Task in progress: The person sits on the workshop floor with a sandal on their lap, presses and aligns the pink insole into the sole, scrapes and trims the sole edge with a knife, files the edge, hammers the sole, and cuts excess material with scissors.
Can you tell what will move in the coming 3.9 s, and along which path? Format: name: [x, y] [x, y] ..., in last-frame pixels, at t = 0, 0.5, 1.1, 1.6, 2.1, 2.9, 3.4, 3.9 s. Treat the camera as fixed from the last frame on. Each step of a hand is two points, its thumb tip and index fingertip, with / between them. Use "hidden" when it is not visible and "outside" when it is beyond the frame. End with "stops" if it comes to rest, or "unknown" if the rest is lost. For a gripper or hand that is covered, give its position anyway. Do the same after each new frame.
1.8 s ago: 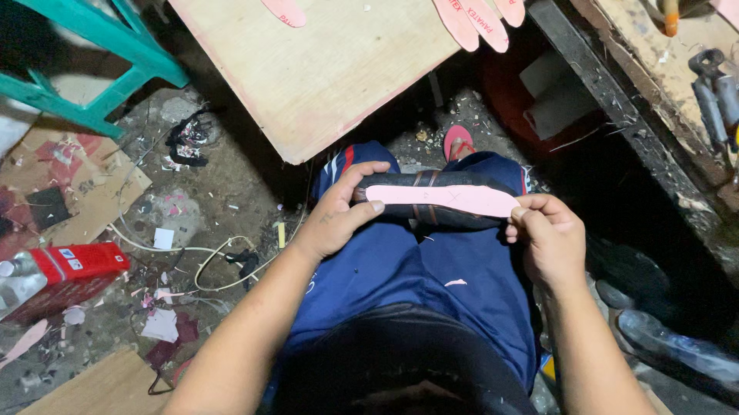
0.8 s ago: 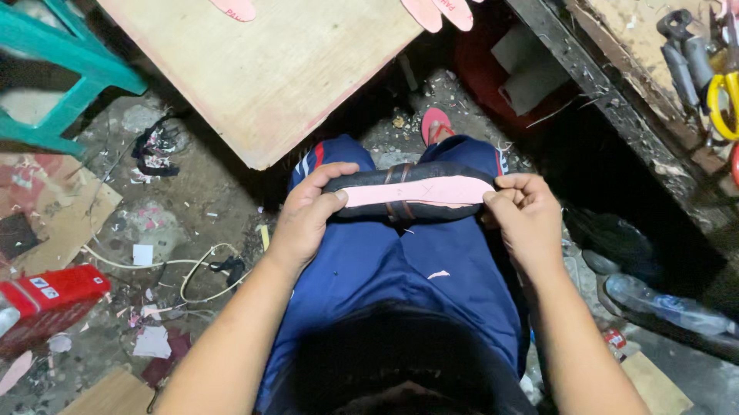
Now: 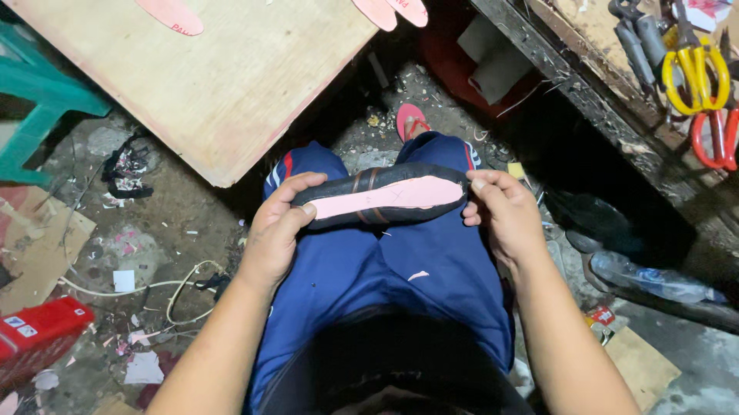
pink insole strip: [385, 196] [383, 196] [379, 209] [375, 207] [371, 207] [383, 184] stops
wooden-handled hammer: hidden hidden hidden hidden outside outside [520, 174] [413, 200]
left hand: [311, 212]/[323, 182] [311, 208]/[326, 181] [333, 220]/[325, 191] [373, 219]/[348, 181] [368, 212]/[346, 187] [345, 189]/[307, 165] [343, 179]/[325, 165] [342, 181]/[325, 170]
right hand: [477, 184]/[469, 176] [459, 191]/[460, 173] [441, 196]/[450, 166] [397, 217]/[412, 164] [379, 209]/[400, 171] [723, 129]/outside [516, 220]/[521, 181] [441, 247]/[448, 196]

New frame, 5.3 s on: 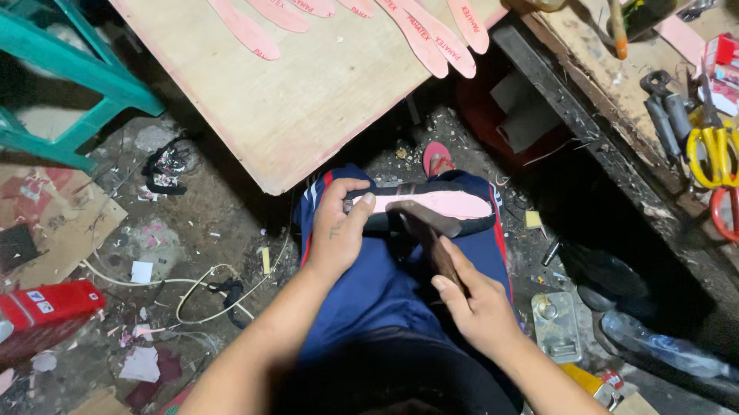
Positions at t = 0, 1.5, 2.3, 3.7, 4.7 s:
black shoe with brown straps: [416, 210] [421, 209] [422, 211] [426, 210] [437, 229]
pink insole strip: [420, 204] [422, 205] [428, 206] [428, 206] [444, 239]
wooden-handled hammer: [435, 242] [474, 224] [615, 245] [456, 250] outside
left hand: [370, 199]/[365, 185] [397, 239]/[401, 191] [394, 239]/[402, 190] [404, 247]/[403, 200] [411, 250]/[403, 217]
right hand: [452, 284]/[462, 238] [471, 271]/[487, 225] [558, 279]/[598, 242] [454, 293]/[474, 286] outside

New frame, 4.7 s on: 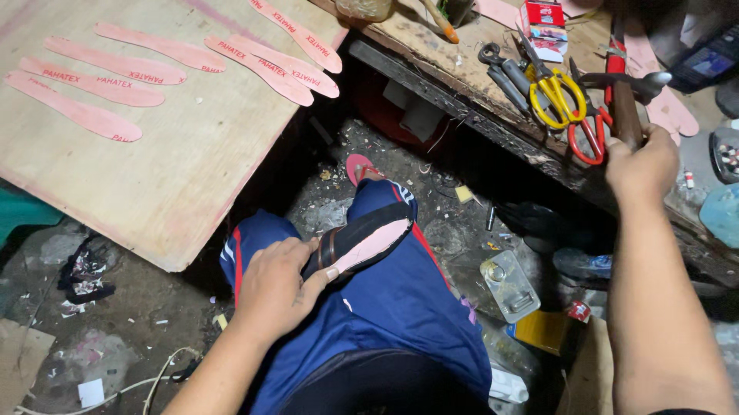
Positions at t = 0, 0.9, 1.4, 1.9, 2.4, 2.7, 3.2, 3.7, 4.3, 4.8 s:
black shoe with brown straps: [352, 244] [365, 247] [308, 273] [277, 304] [278, 310] [279, 308] stops
pink insole strip: [361, 251] [381, 255] [311, 269] [282, 296] [280, 302] [283, 300] [287, 301] stops
wooden-handled hammer: [626, 113] [577, 87] [577, 87] hidden hidden hidden hidden hidden hidden hidden
red-handled knife: [615, 53] [613, 46] [624, 118] [296, 332] [272, 351] [271, 350] [266, 351] [282, 351] [287, 350] [288, 357]
left hand: [334, 274]/[318, 245] [361, 279]/[351, 238] [279, 225]/[316, 233] [225, 265]/[274, 260] [217, 283]/[265, 268] [223, 279]/[267, 267] [231, 279]/[271, 268] [233, 278]/[269, 270] [228, 280]/[264, 266] [234, 278]/[267, 272]
right hand: [612, 137]/[639, 125] [598, 80]/[625, 74] [669, 117]/[624, 119] [378, 283]/[361, 282] [340, 320]/[319, 297] [337, 321]/[317, 298] [342, 326]/[320, 303] [349, 329]/[327, 307] [350, 334]/[329, 311] [358, 341]/[336, 314]

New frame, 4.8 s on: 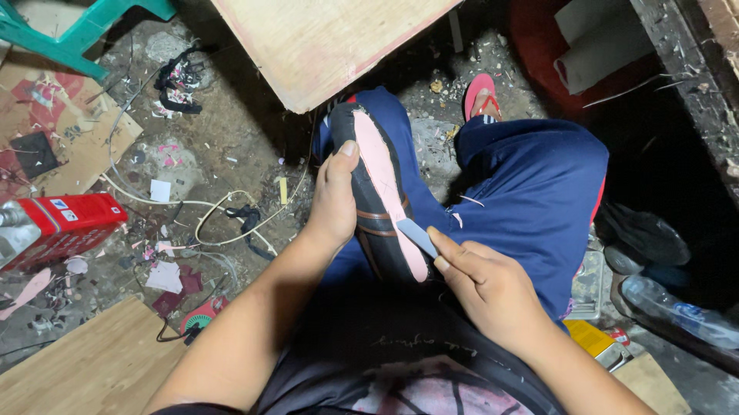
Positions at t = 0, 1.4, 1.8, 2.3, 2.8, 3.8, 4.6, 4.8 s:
black shoe with brown straps: [376, 196] [363, 173] [361, 171] [363, 177] [447, 166] [417, 155] stops
pink insole strip: [388, 194] [371, 159] [372, 166] [371, 166] [449, 169] [417, 156] stops
red-handled knife: [436, 256] [446, 233] [484, 220] [447, 221] [534, 263] [491, 210] [498, 203] [531, 196]
left hand: [345, 146]/[375, 156] [332, 142]/[340, 128] [324, 146]/[338, 122] [340, 162]/[351, 135] [407, 159]/[426, 117] [385, 114]/[401, 107] [386, 116]/[403, 110] [383, 115]/[391, 92]
right hand: [442, 267]/[431, 231] [445, 250]/[441, 216] [458, 236]/[473, 200] [423, 232]/[432, 204] [512, 282]/[518, 242] [492, 236]/[491, 203] [497, 222]/[504, 184] [520, 212]/[518, 182]

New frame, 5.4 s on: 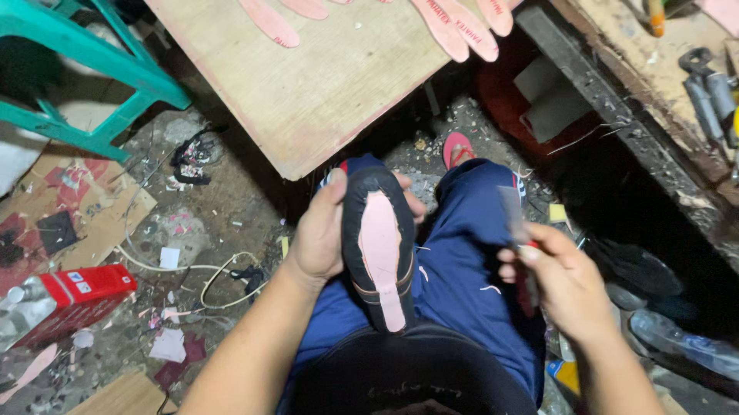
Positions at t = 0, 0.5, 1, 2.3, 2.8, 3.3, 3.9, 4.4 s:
black shoe with brown straps: [379, 248] [392, 253] [395, 253] [400, 252] [389, 243] [324, 199] [321, 208] [324, 210]
pink insole strip: [382, 257] [397, 261] [398, 264] [404, 262] [395, 255] [341, 200] [338, 207] [342, 207]
red-handled knife: [520, 246] [437, 198] [431, 200] [438, 222] [444, 246] [439, 263] [370, 259] [374, 256]
left hand: [340, 171]/[407, 181] [363, 172]/[419, 187] [366, 176]/[422, 176] [374, 179]/[423, 170] [344, 181]/[397, 162] [273, 195]/[285, 131] [308, 239]/[284, 163] [317, 239]/[292, 166]
right hand: [529, 251]/[519, 231] [441, 206]/[429, 171] [438, 214]/[426, 182] [437, 236]/[436, 201] [436, 261]/[444, 228] [435, 291]/[431, 242] [380, 279]/[366, 241] [382, 270]/[368, 234]

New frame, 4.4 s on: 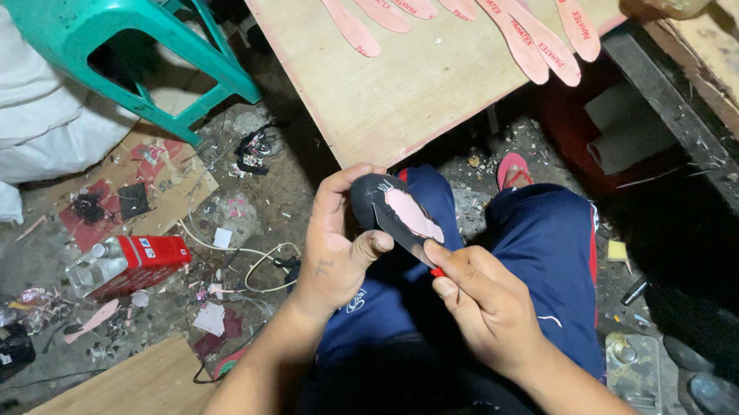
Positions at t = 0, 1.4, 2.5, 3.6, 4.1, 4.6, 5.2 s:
black shoe with brown straps: [395, 216] [404, 228] [415, 239] [439, 241] [403, 214] [374, 186] [390, 191]
pink insole strip: [412, 216] [422, 225] [435, 238] hidden [412, 229] [379, 193] [396, 205]
red-handled knife: [433, 267] [451, 286] [483, 313] [576, 243] [544, 210] [525, 193] [379, 74]
left hand: [387, 243]/[367, 170] [409, 255]/[371, 194] [433, 274]/[392, 209] [461, 296]/[439, 209] [375, 198]/[397, 154] [337, 125]/[355, 116] [402, 173]/[388, 137]
right hand: [439, 282]/[430, 245] [451, 302]/[443, 263] [484, 337]/[469, 297] [477, 262]/[494, 240] [499, 235]/[514, 224] [522, 245]/[533, 214] [408, 118]/[408, 77]

